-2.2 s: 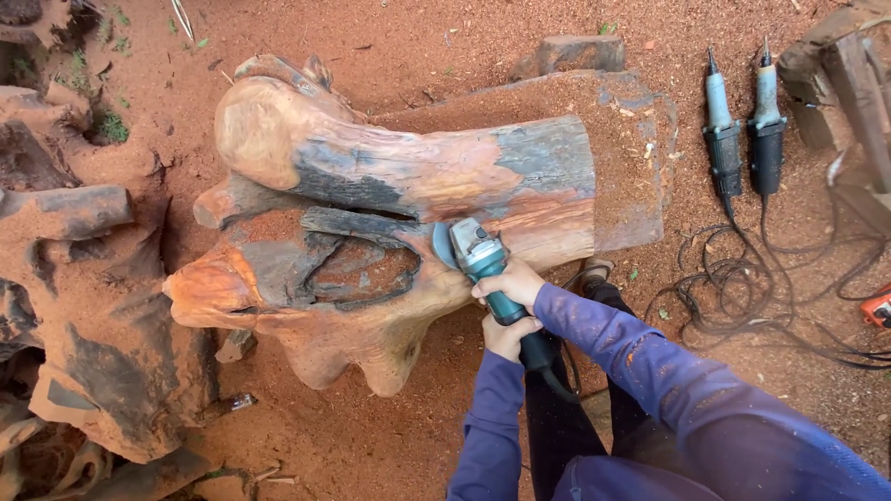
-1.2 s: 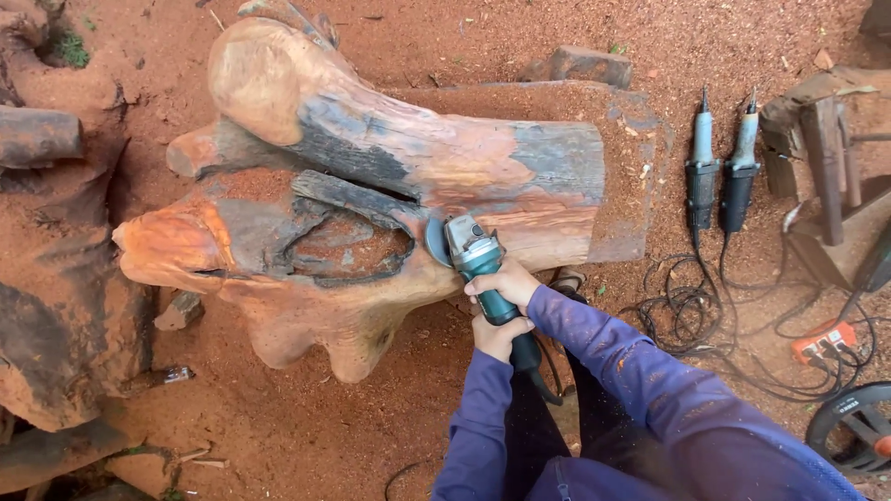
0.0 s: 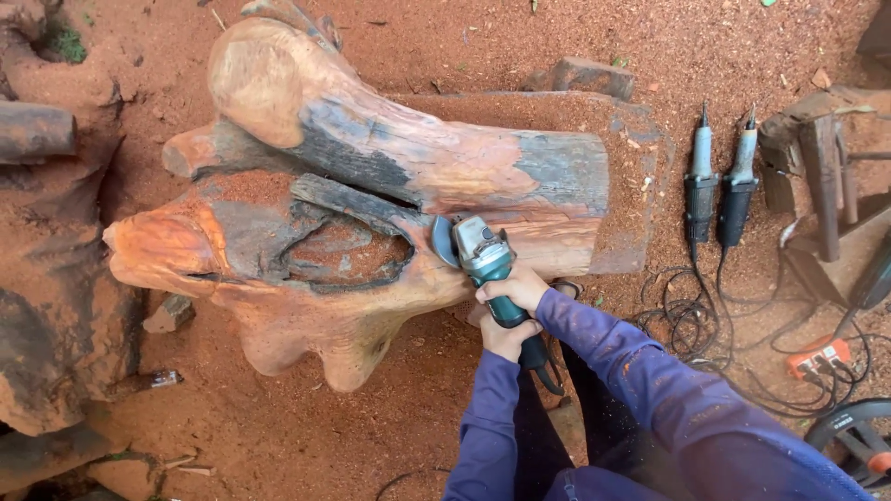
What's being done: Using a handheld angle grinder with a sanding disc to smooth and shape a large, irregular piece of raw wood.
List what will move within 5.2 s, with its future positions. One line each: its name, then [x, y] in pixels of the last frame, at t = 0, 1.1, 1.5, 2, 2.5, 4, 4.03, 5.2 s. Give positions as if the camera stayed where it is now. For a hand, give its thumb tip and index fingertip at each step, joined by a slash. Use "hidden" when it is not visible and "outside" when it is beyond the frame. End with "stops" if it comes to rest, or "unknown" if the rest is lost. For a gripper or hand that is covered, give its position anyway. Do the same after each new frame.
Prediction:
teal angle grinder with sanding disc: [493, 274] [488, 274] [522, 265] [491, 262] [501, 273] [503, 253] [497, 255] [474, 265]
left hand: [544, 324]/[525, 309] [536, 321]/[513, 303] [563, 325]/[546, 305] [539, 313]/[521, 295] [548, 325]/[529, 308] [543, 313]/[527, 294] [539, 312]/[522, 293] [522, 317]/[502, 300]
right hand: [477, 295]/[480, 287] [470, 296]/[472, 275] [502, 291]/[507, 272] [473, 285]/[477, 268] [481, 292]/[482, 284] [477, 273]/[485, 255] [471, 275]/[479, 255] [457, 283]/[462, 263]

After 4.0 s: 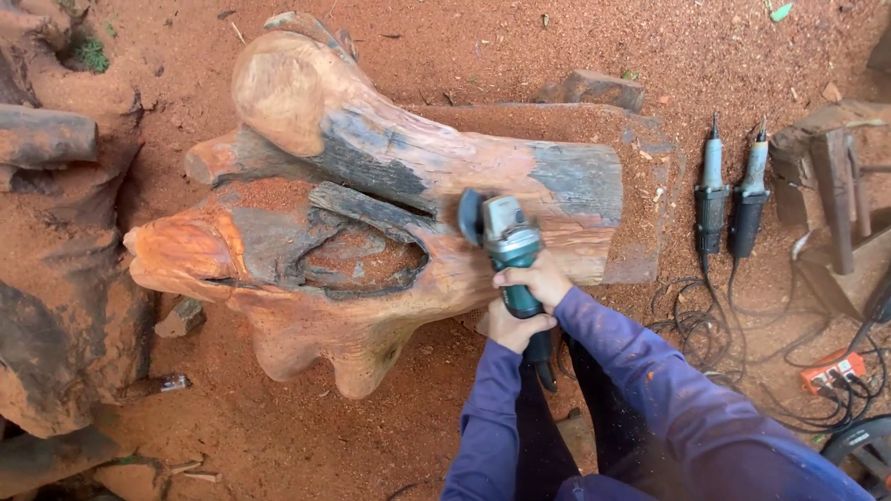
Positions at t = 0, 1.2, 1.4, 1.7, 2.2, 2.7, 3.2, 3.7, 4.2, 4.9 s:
teal angle grinder with sanding disc: [515, 263] [491, 273] [516, 272] [527, 269] [549, 263] [508, 276] [543, 278] [498, 285] [507, 283] [481, 283]
left hand: [556, 320]/[539, 301] [539, 325]/[518, 308] [561, 326]/[540, 309] [570, 328]/[550, 306] [585, 326]/[568, 306] [548, 332]/[525, 309] [572, 343]/[557, 319] [545, 334]/[523, 316] [550, 344]/[531, 328] [530, 339]/[510, 325]
right hand: [489, 282]/[497, 263] [475, 290]/[480, 270] [498, 289]/[505, 268] [508, 288]/[514, 267] [525, 286]/[533, 269] [487, 296]/[491, 282] [511, 297]/[521, 276] [478, 308]/[481, 292] [489, 304]/[489, 299] [465, 305]/[465, 297]

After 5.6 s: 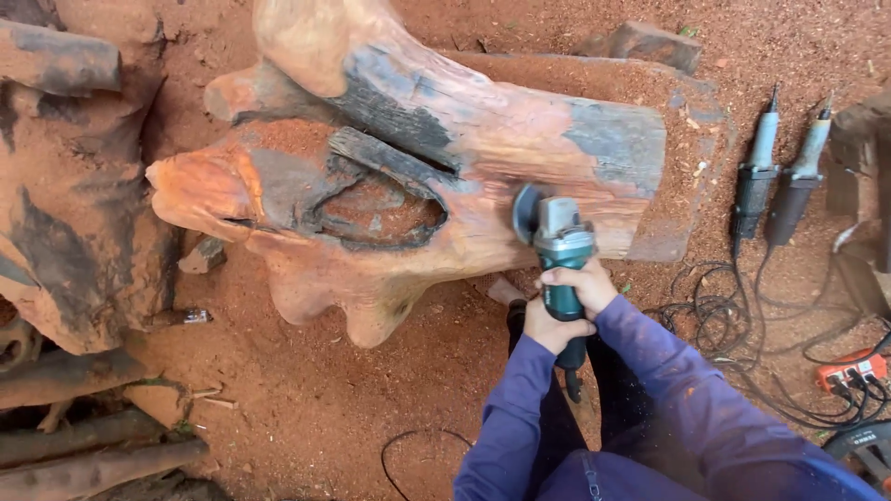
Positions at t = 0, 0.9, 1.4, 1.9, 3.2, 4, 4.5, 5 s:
teal angle grinder with sanding disc: [562, 263] [546, 273] [467, 296] [493, 292] [509, 297] [606, 302] [602, 275] [589, 274]
left hand: [591, 329]/[573, 305] [559, 344]/[551, 321] [508, 355]/[493, 338] [533, 346]/[518, 330] [545, 351]/[528, 327] [618, 366]/[608, 338] [620, 336]/[612, 318] [615, 338]/[604, 318]
right hand: [535, 286]/[542, 263] [510, 286]/[521, 276] [439, 317]/[447, 309] [466, 312]/[474, 304] [484, 314]/[495, 290] [580, 310]/[595, 298] [577, 280]/[591, 271] [572, 286]/[584, 277]

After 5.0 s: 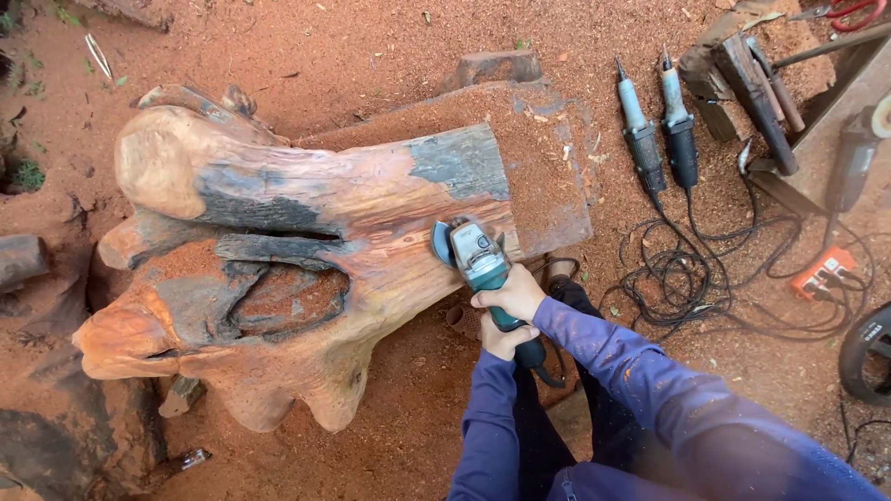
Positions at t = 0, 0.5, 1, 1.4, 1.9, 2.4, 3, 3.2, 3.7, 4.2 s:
teal angle grinder with sanding disc: [490, 283] [516, 275] [527, 270] [487, 277] [506, 267] [518, 258] [485, 268] [484, 265] [470, 264] [462, 259]
left hand: [540, 332]/[524, 317] [558, 329]/[542, 308] [568, 327]/[550, 305] [543, 322]/[523, 301] [555, 322]/[540, 304] [568, 313]/[548, 293] [550, 311]/[527, 289] [546, 310]/[525, 284] [532, 306]/[511, 288] [520, 306]/[502, 284]
right hand: [471, 300]/[484, 287] [491, 287]/[502, 274] [504, 286]/[514, 268] [463, 295]/[482, 285] [483, 278]/[497, 272] [497, 269]/[505, 260] [471, 283]/[488, 275] [465, 278]/[484, 272] [452, 278]/[469, 274] [439, 270]/[458, 265]

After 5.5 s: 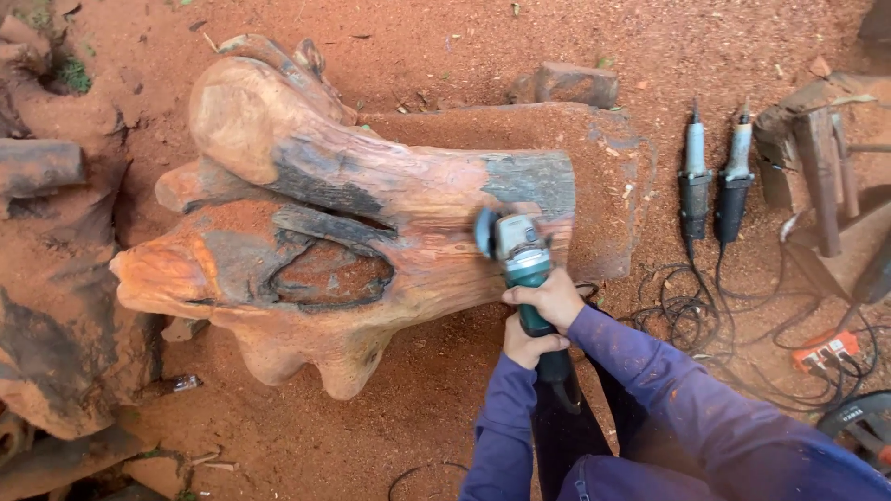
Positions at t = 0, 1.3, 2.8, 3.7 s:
teal angle grinder with sanding disc: [529, 281] [527, 295] [560, 284] [583, 279]
left hand: [567, 344]/[553, 321] [574, 347]/[555, 322] [607, 341]/[589, 318] [624, 345]/[606, 322]
right hand: [497, 299]/[513, 287] [504, 306]/[517, 302] [533, 298]/[545, 286] [559, 296]/[565, 288]

